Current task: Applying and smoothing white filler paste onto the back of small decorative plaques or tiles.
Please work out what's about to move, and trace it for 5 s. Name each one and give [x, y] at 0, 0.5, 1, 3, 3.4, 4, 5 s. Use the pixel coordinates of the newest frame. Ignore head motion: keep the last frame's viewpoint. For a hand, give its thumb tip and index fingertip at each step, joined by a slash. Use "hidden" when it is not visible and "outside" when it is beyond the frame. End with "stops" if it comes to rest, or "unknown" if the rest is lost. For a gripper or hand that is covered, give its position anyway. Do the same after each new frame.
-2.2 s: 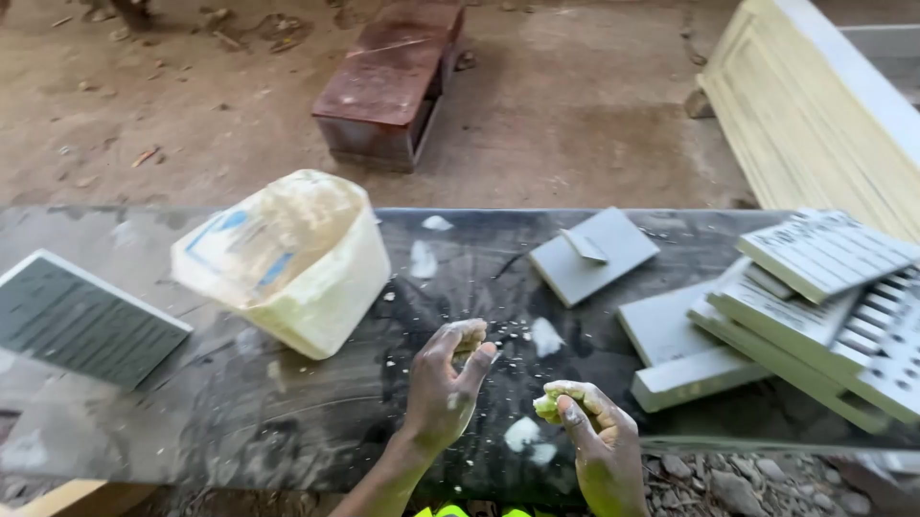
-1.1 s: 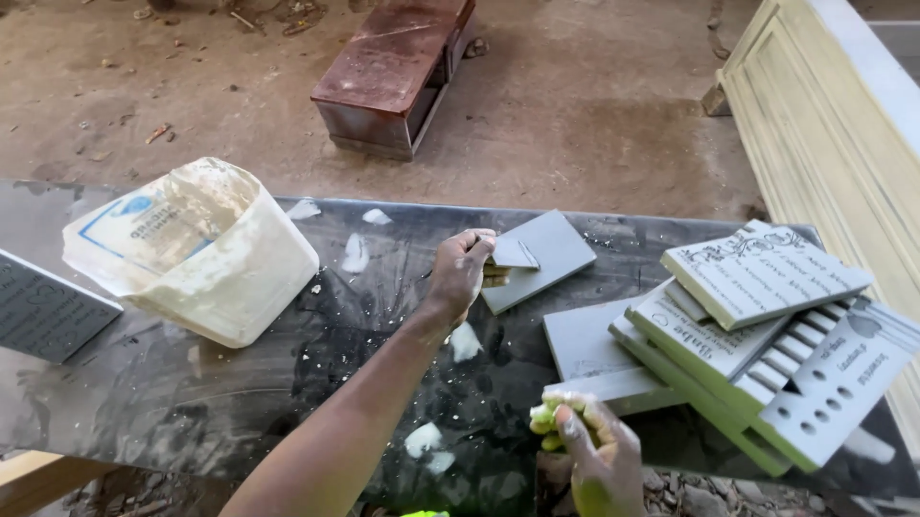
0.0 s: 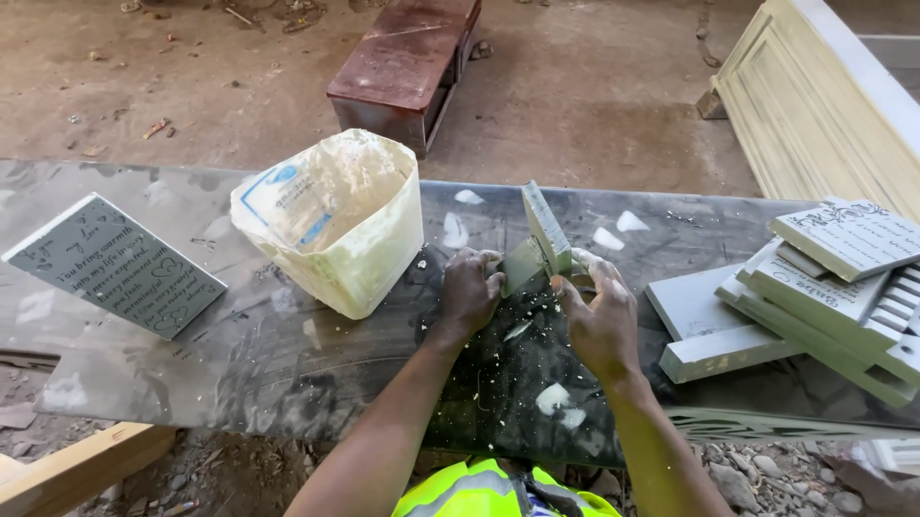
grey inscribed plaque with back stand: [545, 233] [523, 252] [545, 240] [532, 236] [523, 237] [522, 257] [418, 336]
left hand: [503, 277]/[500, 261] [487, 286]/[488, 266] [518, 292]/[512, 258] [506, 299]/[503, 269] [476, 312]/[467, 289] [491, 314]/[489, 277] [398, 331]/[417, 312]
right hand: [552, 277]/[570, 254] [547, 304]/[569, 278] [555, 276]/[570, 261] unknown

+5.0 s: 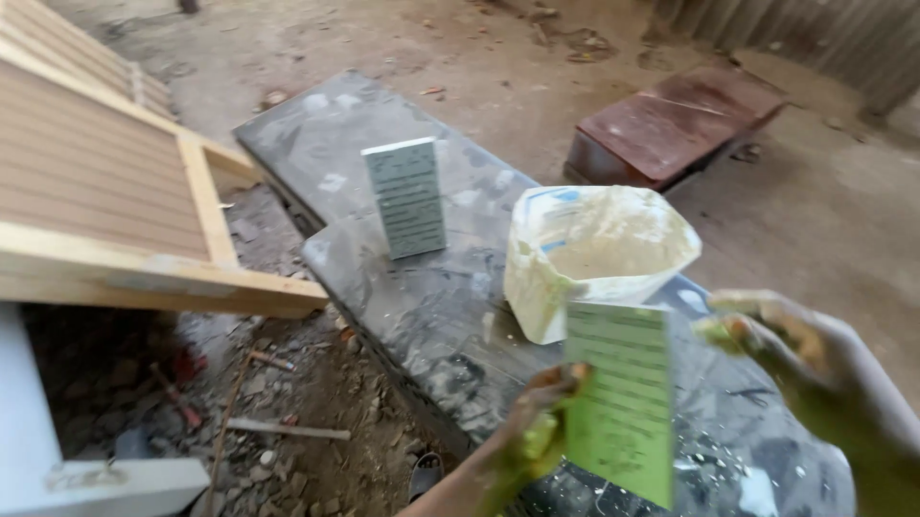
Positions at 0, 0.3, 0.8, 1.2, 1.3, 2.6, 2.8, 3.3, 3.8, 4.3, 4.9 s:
grey inscribed plaque with back stand: [620, 399] [532, 346] [515, 292] [578, 339] [582, 340] [531, 248] [549, 283] [711, 427] [745, 441] [732, 433] [749, 455]
left hand: [589, 377]/[615, 374] [489, 319]/[530, 316] [496, 236]/[550, 233] [552, 256]/[593, 304] [554, 257]/[594, 306] [494, 205]/[540, 240] [507, 243]/[554, 270] [693, 368]/[737, 410] [719, 384]/[751, 433] [706, 379]/[736, 422] [731, 390]/[763, 437]
right hand: [732, 330]/[708, 312] [631, 270]/[620, 260] [645, 349]/[640, 352] [616, 340]/[624, 355] [618, 335]/[626, 351] [653, 208]/[627, 216] [734, 234]/[688, 226] outside/[909, 336] [874, 427]/[889, 359] [865, 429]/[857, 375] outside

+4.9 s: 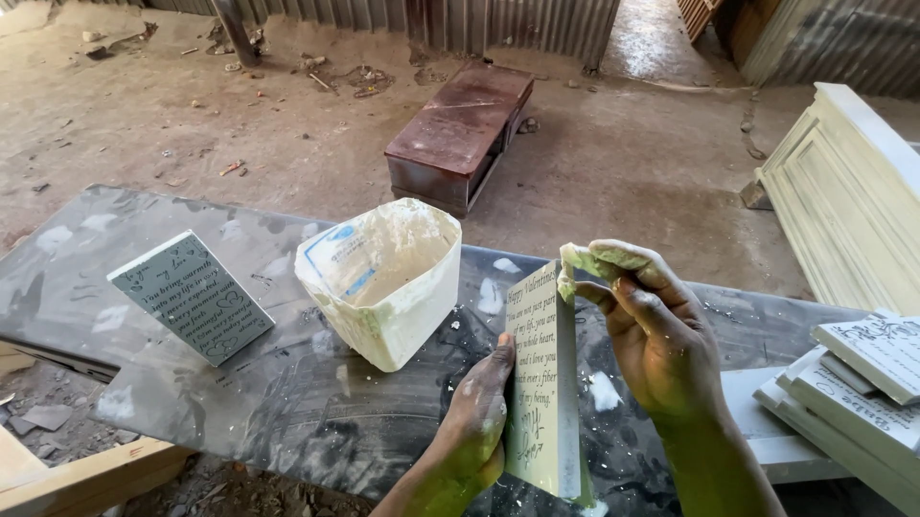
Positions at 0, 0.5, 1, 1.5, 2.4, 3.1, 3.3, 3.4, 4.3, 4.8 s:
grey inscribed plaque with back stand: [542, 379] [544, 380] [535, 368] [504, 331] [526, 330] [515, 303] [523, 306] [523, 313] [543, 321] [582, 326]
left hand: [507, 337]/[548, 359] [511, 338]/[548, 362] [504, 334]/[543, 356] [474, 319]/[510, 329] [495, 321]/[523, 340] [477, 296]/[506, 309] [479, 303]/[508, 306] [485, 308]/[514, 308] [516, 336]/[554, 351] [560, 403]/[534, 359]
right hand: [623, 286]/[604, 249] [611, 290]/[598, 254] [600, 317]/[584, 286] [595, 399]/[546, 378] [593, 349]/[564, 295] [641, 403]/[606, 368] [666, 383]/[646, 335] [671, 378]/[647, 330] [520, 379]/[630, 268] [572, 355]/[678, 248]

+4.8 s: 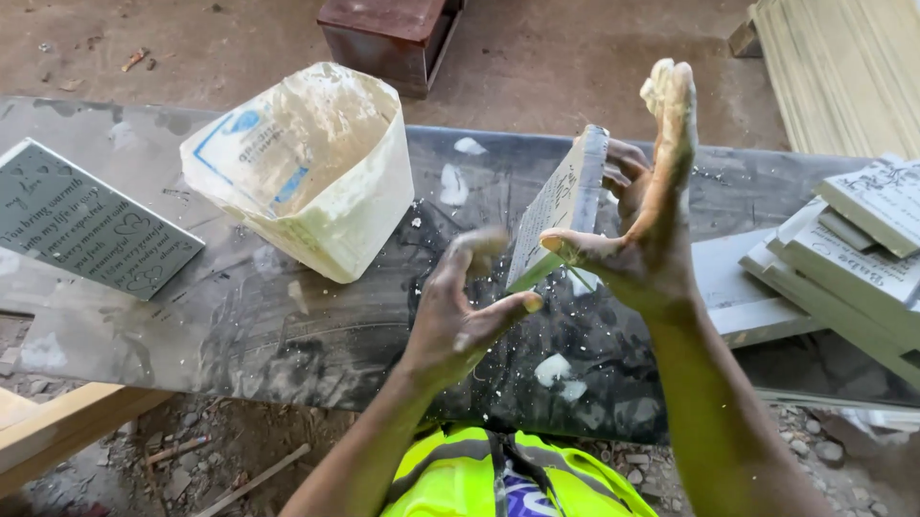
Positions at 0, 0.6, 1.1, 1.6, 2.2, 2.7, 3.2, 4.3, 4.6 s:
grey inscribed plaque with back stand: [558, 210] [535, 259] [541, 298] [534, 295] [545, 297] [544, 282] [548, 281] [532, 263] [533, 255]
left hand: [534, 303]/[503, 254] [561, 335]/[508, 212] [563, 361]/[518, 251] [548, 357]/[525, 259] [537, 326]/[540, 264] [530, 310]/[526, 258] [528, 334]/[535, 262] [517, 305]/[514, 244] [519, 292]/[514, 236]
right hand: [546, 248]/[691, 85] [632, 224]/[607, 172] [624, 259]/[597, 215] [611, 360]/[604, 319] [589, 294]/[604, 228] [647, 306]/[640, 254] [611, 282]/[619, 234] [585, 314]/[576, 248] [596, 326]/[576, 261]

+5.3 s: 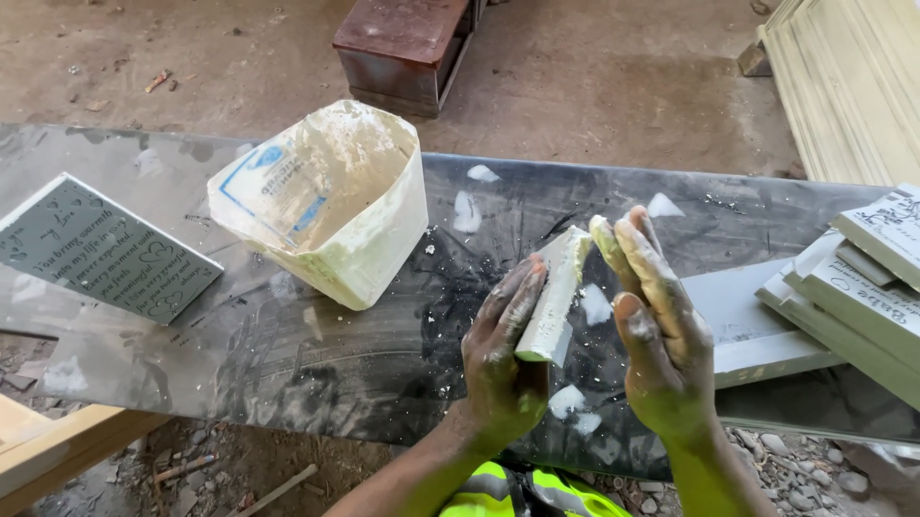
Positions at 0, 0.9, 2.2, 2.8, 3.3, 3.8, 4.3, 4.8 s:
grey inscribed plaque with back stand: [553, 294] [558, 288] [547, 255] [553, 268] [573, 280] [565, 275] [572, 286] [561, 276]
left hand: [546, 329]/[533, 276] [544, 332]/[540, 268] [532, 294]/[527, 242] [540, 301]/[532, 247] [549, 330]/[558, 257] [546, 316]/[552, 257] [551, 339]/[557, 265] [541, 328]/[542, 255]
right hand: [623, 306]/[631, 236] [604, 324]/[602, 259] [615, 341]/[618, 273] [641, 258]/[637, 205] [648, 260]/[637, 203] [619, 322]/[605, 290] [643, 287]/[641, 220] [639, 327]/[631, 264]

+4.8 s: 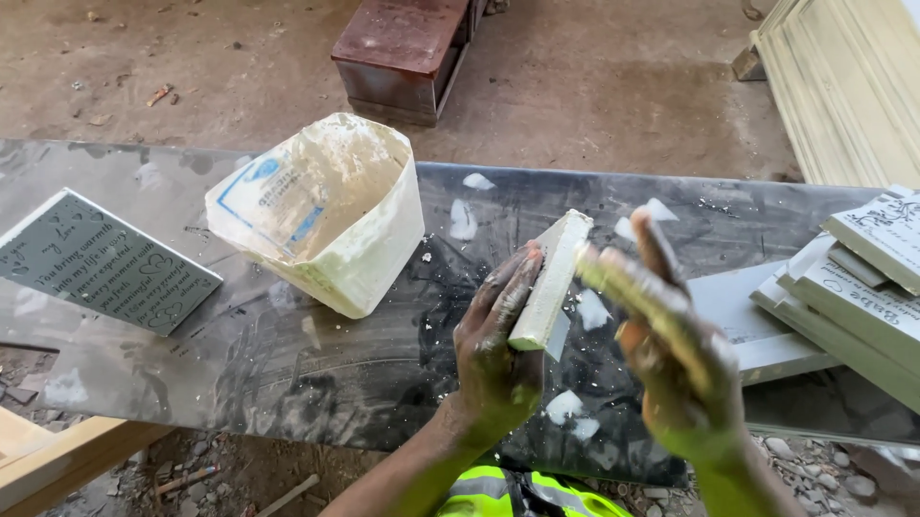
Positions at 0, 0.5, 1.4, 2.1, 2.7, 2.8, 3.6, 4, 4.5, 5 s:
grey inscribed plaque with back stand: [551, 280] [523, 253] [529, 316] [520, 336] [514, 335] [507, 331] [516, 346] [486, 328] [450, 366] [442, 367]
left hand: [531, 332]/[532, 259] [520, 293]/[508, 238] [488, 275]/[507, 268] [483, 282]/[519, 324] [477, 286]/[513, 326] [471, 284]/[511, 322] [484, 288]/[512, 341] [450, 280]/[498, 295] [400, 308]/[443, 346] [391, 333]/[421, 344]
right hand: [627, 329]/[616, 267] [567, 402]/[538, 337] [548, 361]/[597, 231] [611, 318]/[614, 225] [557, 329]/[552, 240] [564, 320]/[553, 243] [564, 276]/[547, 233] [526, 373]/[499, 336] [324, 207]/[301, 201] [330, 258]/[332, 268]

